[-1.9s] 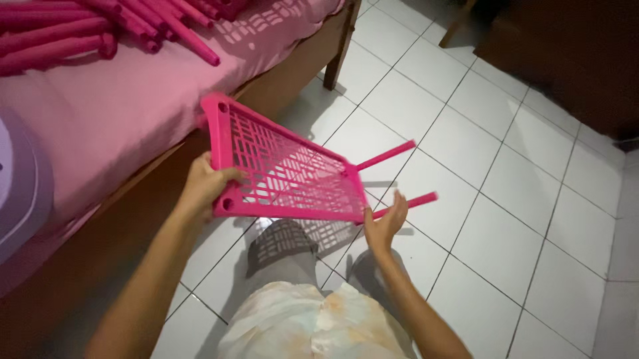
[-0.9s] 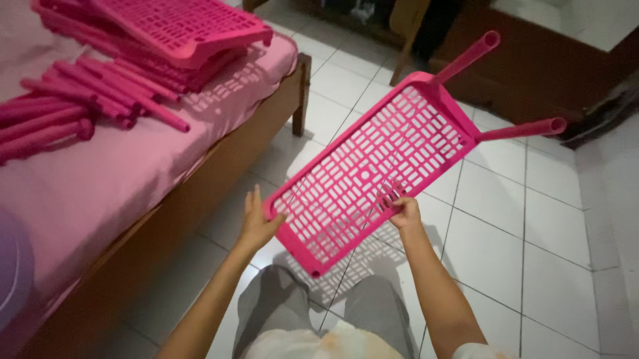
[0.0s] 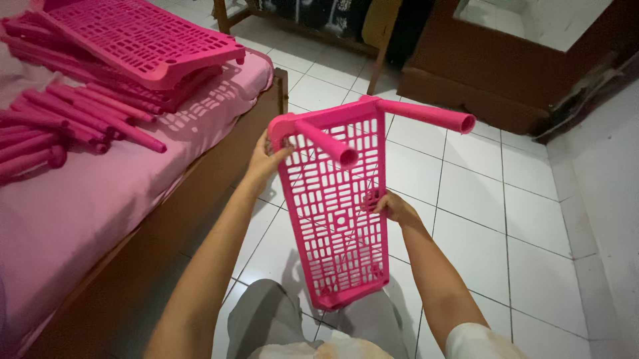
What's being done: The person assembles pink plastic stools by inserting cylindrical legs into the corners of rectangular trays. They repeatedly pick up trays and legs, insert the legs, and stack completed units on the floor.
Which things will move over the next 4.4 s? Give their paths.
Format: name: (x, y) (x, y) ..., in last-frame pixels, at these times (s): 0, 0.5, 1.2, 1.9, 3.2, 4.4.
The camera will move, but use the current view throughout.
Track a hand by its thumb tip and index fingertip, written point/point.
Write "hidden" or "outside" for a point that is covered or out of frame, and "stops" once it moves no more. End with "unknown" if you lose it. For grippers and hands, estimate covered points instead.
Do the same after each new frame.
pink lattice tray: (337, 214) (313, 205) (320, 213) (315, 215) (321, 211) (328, 233)
pink plastic tube leg: (424, 114) (381, 114) (382, 114) (341, 108) (340, 108) (401, 153)
pink plastic tube leg: (324, 143) (340, 159) (375, 169) (366, 162) (423, 156) (383, 165)
left hand: (291, 151)/(276, 136) (285, 163)/(277, 148) (308, 181)/(293, 141) (306, 194)/(309, 168) (307, 190)/(306, 175) (332, 173)/(318, 150)
right hand: (376, 210)/(367, 197) (337, 178)/(346, 151) (355, 146)/(349, 149) (354, 143)/(341, 163) (411, 137)/(397, 154) (379, 142)/(370, 148)

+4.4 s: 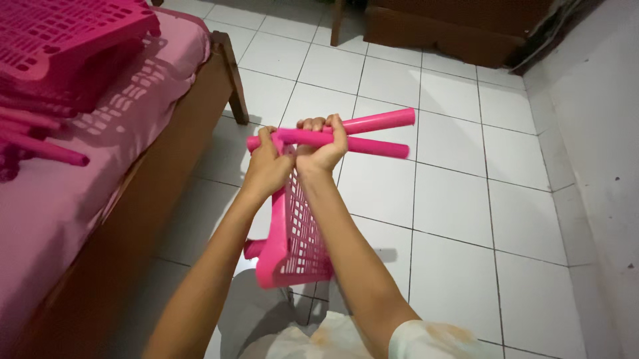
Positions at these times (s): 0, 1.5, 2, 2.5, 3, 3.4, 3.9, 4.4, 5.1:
pink lattice tray: (297, 224) (239, 256) (203, 262) (123, 280) (113, 278) (124, 277) (137, 281) (208, 231) (296, 213)
pink plastic tube leg: (364, 124) (238, 183) (107, 184) (11, 171) outside hidden hidden hidden hidden
pink plastic tube leg: (344, 143) (203, 163) (60, 176) outside outside outside outside hidden hidden
left hand: (290, 157)/(271, 131) (197, 225)/(144, 185) (146, 255)/(88, 218) (59, 272)/outside (50, 260)/(13, 236) (54, 259)/(12, 240) (54, 262)/(19, 242) (70, 225)/(46, 201) (194, 178)/(181, 170)
right hand: (337, 114)/(329, 122) (217, 208)/(209, 177) (92, 203)/(72, 164) (13, 187)/outside (9, 189)/outside (13, 190)/outside (46, 216)/(19, 188) (295, 193)/(330, 163) (393, 207)/(397, 211)

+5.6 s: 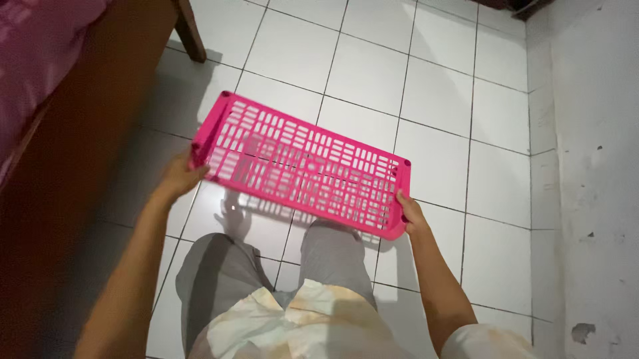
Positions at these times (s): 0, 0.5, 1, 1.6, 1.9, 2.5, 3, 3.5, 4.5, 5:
pink lattice tray: (308, 166) (322, 145) (308, 142) (307, 141) (324, 166) stops
left hand: (210, 168)/(201, 151) (250, 175)/(245, 159) (250, 179)/(246, 165) (254, 175)/(251, 163) (251, 163)/(250, 148) (228, 180)/(231, 163) (50, 243)/(43, 215) outside outside outside
right hand: (398, 189)/(389, 191) (394, 173)/(394, 178) (373, 177)/(387, 168) (363, 169)/(376, 152) (348, 180)/(358, 155) (327, 204)/(314, 186) (236, 223)/(223, 214) outside outside outside

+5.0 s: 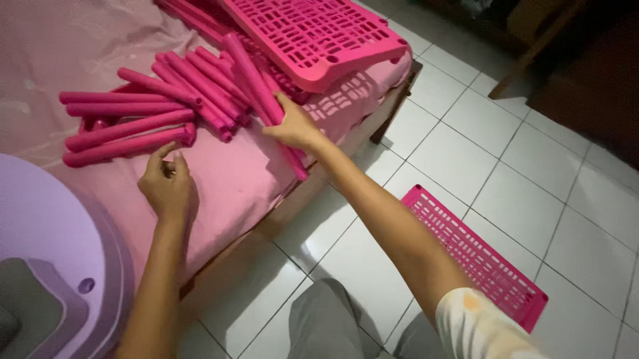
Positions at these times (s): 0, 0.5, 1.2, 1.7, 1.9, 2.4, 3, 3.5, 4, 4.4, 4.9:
pink plastic tube leg: (275, 110) (378, 185) (562, 243) (594, 259) (588, 231) (563, 179) (512, 167) (483, 158) (483, 154) (475, 147) (469, 146)
pink plastic tube leg: (258, 95) (347, 208) (490, 251) (528, 247) (513, 225) (468, 165) (412, 157) (411, 162) stops
pink plastic tube leg: (280, 135) (307, 165) (453, 208) (443, 239) (450, 241) (448, 218) (410, 203) (409, 205) (414, 205) stops
pink plastic tube leg: hidden (314, 159) (426, 173) (430, 207) (442, 213) (440, 193) (399, 185) stops
left hand: (181, 158)/(178, 148) (294, 153)/(311, 152) (468, 194)/(451, 184) (455, 217)/(449, 211) (468, 228)/(458, 218) (462, 208)/(454, 196) (417, 189)/(411, 183) stops
right hand: (265, 132)/(276, 89) (347, 240)/(329, 208) (503, 270)/(470, 230) (530, 244)/(510, 241) (508, 227)/(495, 220) (505, 185)/(483, 187) (457, 172)/(456, 170) (435, 166)/(434, 163) (435, 167)/(432, 166) (434, 166)/(434, 162) (430, 169)/(433, 168)

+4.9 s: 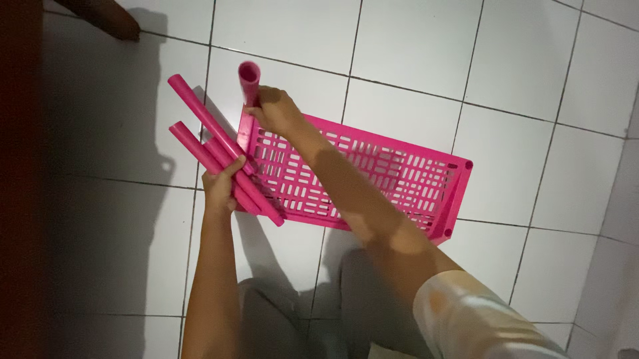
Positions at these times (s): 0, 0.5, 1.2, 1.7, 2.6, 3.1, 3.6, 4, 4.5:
pink plastic tube leg: (251, 86) (243, 89) (235, 82) stops
pink plastic tube leg: (213, 125) (213, 122) (220, 153) (268, 171) (224, 209) (192, 224) (201, 224) (218, 206) (239, 182)
pink plastic tube leg: (247, 182) (249, 181) (237, 222) (197, 247) (216, 239) (222, 241) (219, 243) (230, 244) (309, 261)
pink plastic tube leg: (214, 167) (217, 168) (210, 200) (171, 215) (193, 219) (195, 220) (197, 221) (204, 226) (273, 220)
left hand: (242, 158)/(232, 152) (245, 157)/(237, 152) (240, 202)/(232, 182) (201, 210)/(192, 204) (216, 204)/(209, 202) (217, 205)/(210, 204) (221, 207)/(210, 206) (216, 210)/(219, 210) (293, 215)/(294, 205)
right hand: (244, 111)/(252, 103) (246, 106)/(251, 91) (232, 189)/(234, 185) (243, 186)/(243, 168) (218, 202)/(215, 194) (212, 209)/(207, 194) (217, 212)/(213, 198) (231, 200)/(230, 174) (308, 249)/(301, 214)

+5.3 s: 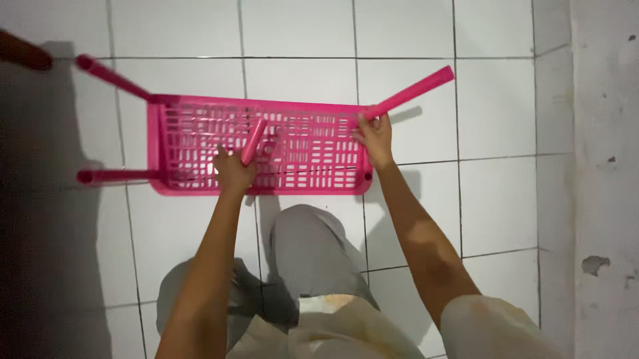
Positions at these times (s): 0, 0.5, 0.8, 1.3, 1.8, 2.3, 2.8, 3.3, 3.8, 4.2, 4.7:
pink lattice tray: (265, 146) (265, 146) (265, 146) (265, 146) (265, 146) (265, 146) (265, 146) (258, 146) (250, 145) (252, 146) (252, 151)
pink plastic tube leg: (407, 95) (406, 80) (413, 81) (402, 84) (398, 80) (399, 88) stops
pink plastic tube leg: (252, 146) (263, 152) (259, 147) (259, 146) (259, 149) (263, 150) (336, 164) (408, 163) (402, 166) (378, 172) (382, 173)
left hand: (254, 166)/(245, 160) (261, 167)/(243, 136) (258, 169)/(240, 133) (258, 167)/(240, 134) (259, 168)/(241, 137) (277, 153)/(276, 157) (354, 173)/(341, 156) (274, 189)/(267, 173) (259, 200)/(256, 186) (263, 201)/(258, 186) (274, 203)/(266, 190)
right hand: (361, 119)/(365, 111) (363, 94)/(372, 86) (368, 95)/(374, 89) (365, 102)/(369, 98) (365, 102)/(371, 93) (365, 115)/(387, 101) (331, 206)/(329, 198) (373, 169)/(377, 162) (370, 170)/(371, 165) (365, 172)/(371, 163) (365, 175)/(373, 169)

